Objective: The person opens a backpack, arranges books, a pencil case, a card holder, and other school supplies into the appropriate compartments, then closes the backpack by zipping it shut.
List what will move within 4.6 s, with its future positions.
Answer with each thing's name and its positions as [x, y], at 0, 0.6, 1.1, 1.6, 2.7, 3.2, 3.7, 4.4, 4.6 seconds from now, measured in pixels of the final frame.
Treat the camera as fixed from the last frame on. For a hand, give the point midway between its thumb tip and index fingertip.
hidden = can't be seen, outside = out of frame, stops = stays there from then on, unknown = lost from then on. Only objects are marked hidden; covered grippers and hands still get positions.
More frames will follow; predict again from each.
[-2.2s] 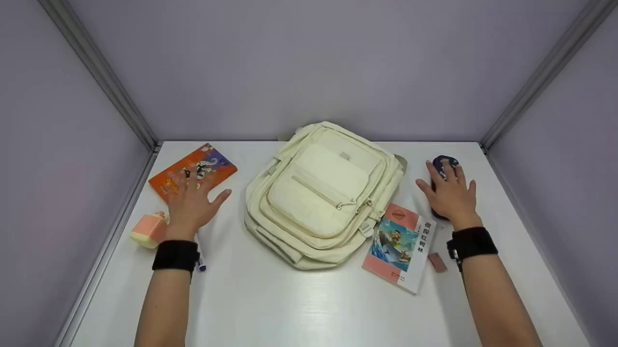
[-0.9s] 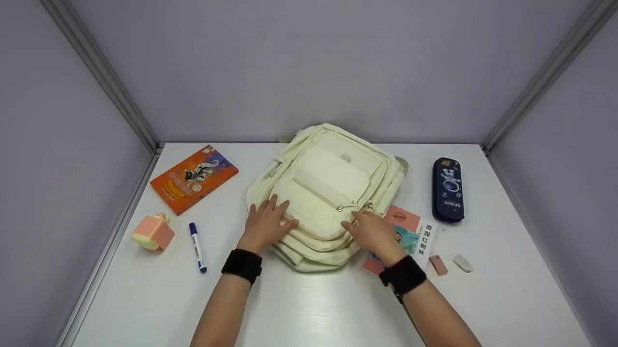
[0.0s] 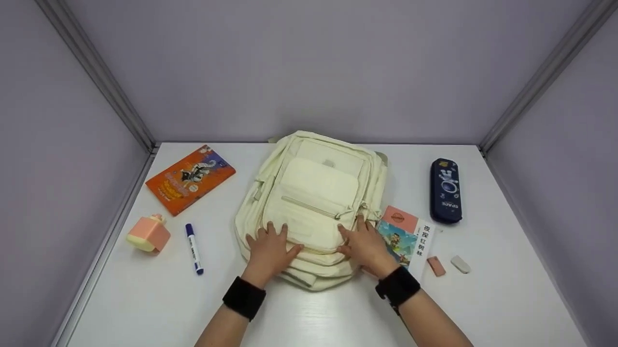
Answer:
cream backpack: [312, 208] [304, 203] [304, 196] stops
right hand: [338, 235] [344, 218] unknown

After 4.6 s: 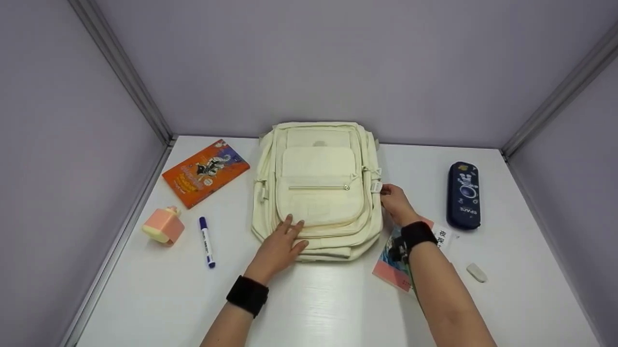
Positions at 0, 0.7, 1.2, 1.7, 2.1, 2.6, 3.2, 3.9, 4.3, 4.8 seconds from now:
left hand: [306, 229] [314, 231] [321, 230] [321, 229] [321, 228] [321, 228] [323, 233] [323, 222] unknown
right hand: [375, 189] [377, 192] [382, 202] [386, 215] [387, 228] [383, 240] [380, 241] [362, 248] [353, 252] [344, 246]

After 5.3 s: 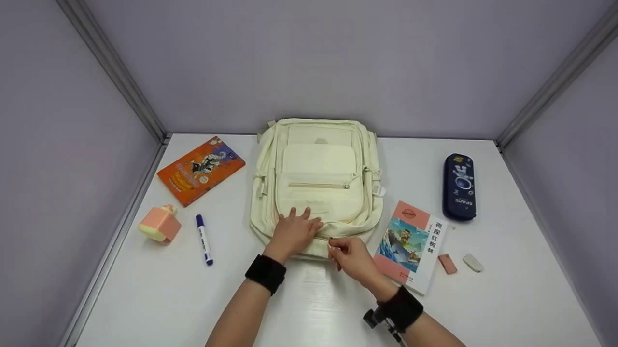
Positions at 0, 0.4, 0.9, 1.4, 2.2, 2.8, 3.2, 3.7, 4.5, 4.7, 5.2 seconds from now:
left hand: [322, 218] [324, 220] [331, 232] [340, 242] [332, 240] [326, 241] [319, 243] [299, 242] [287, 237] [283, 238] [255, 235]
right hand: [329, 243] [326, 244] [333, 248] [332, 248] [331, 222] [331, 228] [333, 229] [335, 231] [336, 231] [343, 234] [343, 232]

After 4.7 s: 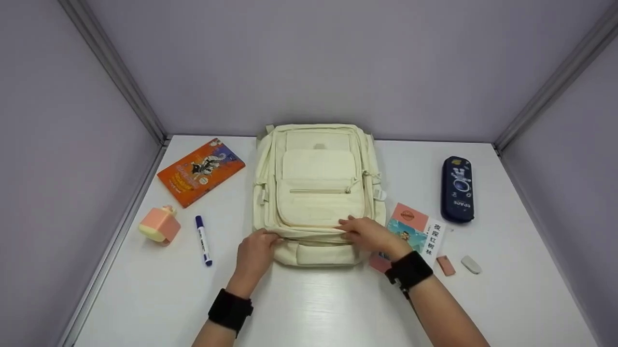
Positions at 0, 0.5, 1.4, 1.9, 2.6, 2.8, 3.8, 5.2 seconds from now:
left hand: [283, 240] [254, 236] [251, 235] [248, 214] [250, 195] [251, 195] [306, 216] [297, 174]
right hand: [342, 236] [342, 234] [313, 239] [313, 240] [314, 240] [315, 241] [336, 230] [400, 224]

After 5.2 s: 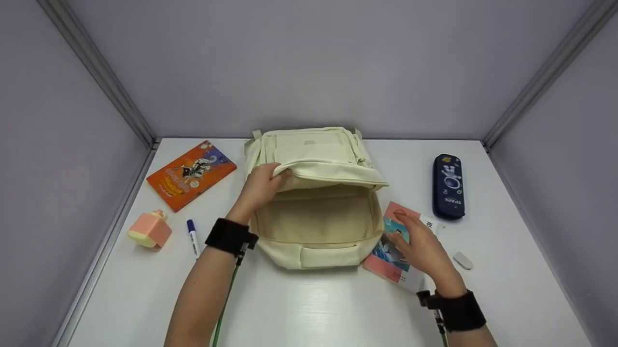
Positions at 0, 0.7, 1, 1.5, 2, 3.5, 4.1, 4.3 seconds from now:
pink and white illustrated book: [401, 247] [400, 247] [401, 246] [403, 237] [401, 229] [414, 224] [362, 224] [349, 221]
left hand: [288, 175] [278, 154] [279, 156] [279, 159] [280, 162] [279, 156] stops
right hand: [392, 223] [408, 242] [412, 254] [413, 245] [409, 246] [438, 215] [389, 223] [376, 219]

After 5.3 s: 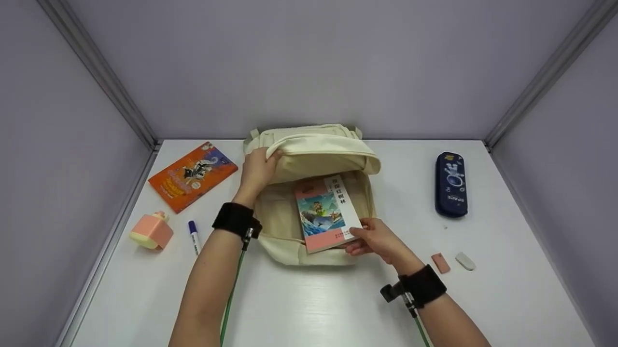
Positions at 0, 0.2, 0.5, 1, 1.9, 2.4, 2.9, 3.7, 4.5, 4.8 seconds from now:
cream backpack: [312, 194] [313, 194] [314, 193] [314, 193] [315, 195] [316, 201] [320, 213] stops
pink and white illustrated book: [327, 212] [326, 211] [324, 202] [317, 190] [324, 208] stops
left hand: [280, 156] [279, 156] [281, 156] [281, 157] [292, 167] [296, 189] [290, 188] [248, 177] [228, 189] [223, 189]
right hand: [353, 223] [352, 222] [350, 215] [335, 209] [378, 157] [367, 197] [363, 199] [367, 186] stops

